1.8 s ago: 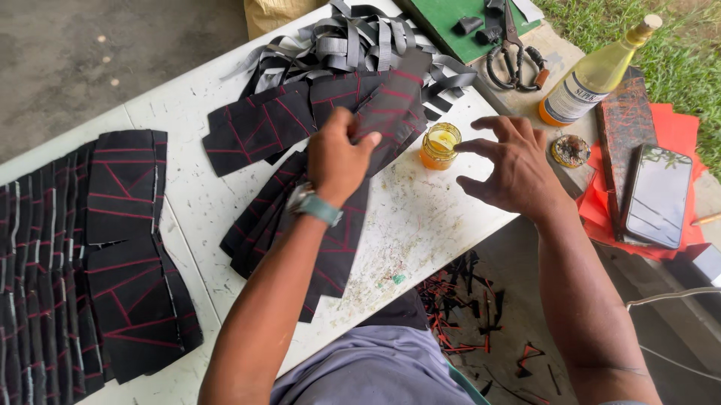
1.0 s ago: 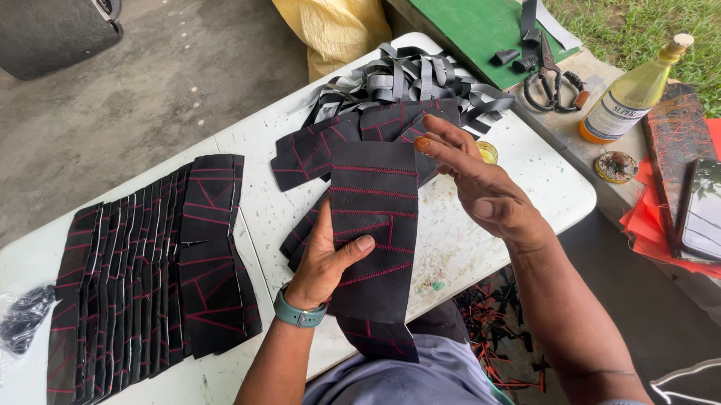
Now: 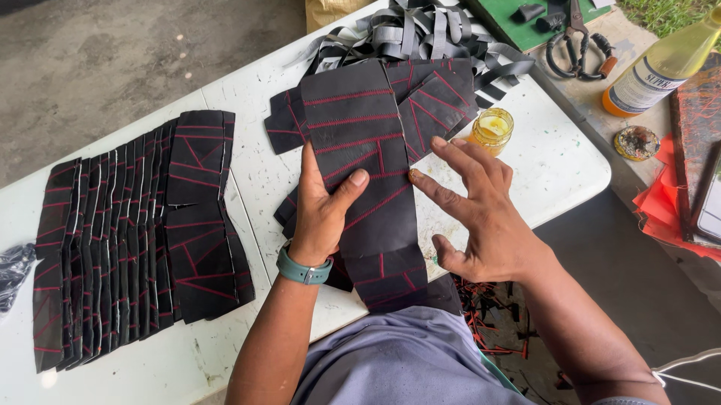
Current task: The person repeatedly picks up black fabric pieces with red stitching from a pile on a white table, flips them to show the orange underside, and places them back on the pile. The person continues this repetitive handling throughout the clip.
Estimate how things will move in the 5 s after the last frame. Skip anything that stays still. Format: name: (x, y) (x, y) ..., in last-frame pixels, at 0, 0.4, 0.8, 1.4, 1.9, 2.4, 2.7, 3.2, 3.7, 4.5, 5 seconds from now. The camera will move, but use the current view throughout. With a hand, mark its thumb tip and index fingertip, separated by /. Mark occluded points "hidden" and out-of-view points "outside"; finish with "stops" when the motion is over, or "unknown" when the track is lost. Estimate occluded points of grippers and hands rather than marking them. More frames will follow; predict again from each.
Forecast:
black fabric piece with red stitching: (370, 202) (367, 196) (379, 220) (381, 225) (384, 226) (382, 216) (376, 212) (376, 189) (367, 204) (365, 210) (368, 212)
left hand: (365, 172)/(339, 123) (355, 157)/(328, 115) (376, 196)/(362, 141) (380, 204)/(370, 143) (382, 203)/(370, 145) (380, 193)/(366, 139) (374, 185)/(360, 137) (358, 158)/(345, 142) (372, 247)/(376, 225) (373, 256)/(360, 224) (371, 262)/(361, 227)
right hand: (439, 246)/(413, 179) (437, 248)/(412, 202) (459, 238)/(451, 177) (460, 194)/(434, 153) (462, 211)/(437, 182) (450, 253)/(428, 207) (453, 283)/(423, 258) (416, 241)/(443, 180) (487, 158)/(494, 115) (508, 180)/(505, 145) (438, 226)/(395, 191)

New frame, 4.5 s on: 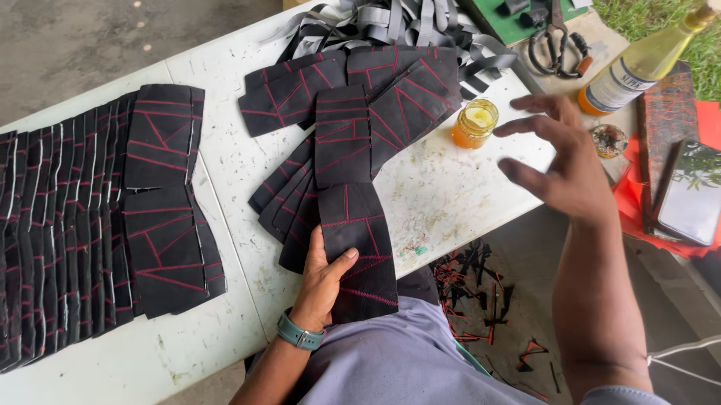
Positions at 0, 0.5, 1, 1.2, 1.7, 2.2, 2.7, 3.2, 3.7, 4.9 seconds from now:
black fabric piece with red stitching: (348, 200) (352, 203) (353, 200) (357, 195) (361, 188) (361, 187) (359, 191) (359, 193) (355, 197) (352, 199)
left hand: (356, 249)/(342, 215) (355, 256)/(343, 219) (356, 250)/(341, 214) (360, 243)/(345, 205) (365, 222)/(340, 178) (364, 214)/(340, 170) (361, 230)/(342, 187) (361, 233)/(346, 193) (355, 248)/(339, 202) (352, 253)/(336, 207)
right hand: (498, 173)/(495, 138) (426, 219)/(381, 181) (423, 248)/(387, 199) (429, 265)/(396, 211) (449, 299)/(415, 262) (444, 284)/(412, 263) (436, 268)/(407, 245) (437, 297)/(408, 280) (425, 252)/(396, 219) (434, 276)/(405, 258)

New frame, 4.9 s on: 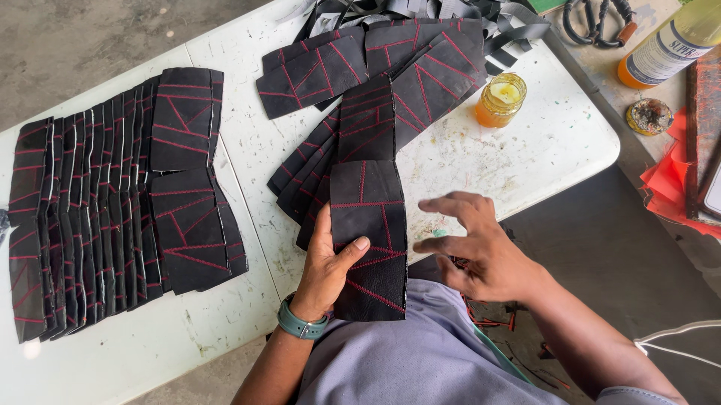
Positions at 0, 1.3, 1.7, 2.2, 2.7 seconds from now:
black fabric piece with red stitching: (366, 186) (149, 129) (177, 161) (183, 174) (189, 170)
left hand: (366, 240)/(350, 194) (122, 133)/(99, 97) (170, 206)/(134, 173) (182, 226)/(143, 192) (194, 224)/(151, 188)
right hand: (449, 263)/(418, 245) (456, 234)/(455, 175) (457, 231)/(456, 172) (452, 233)/(450, 177) (452, 236)/(447, 182)

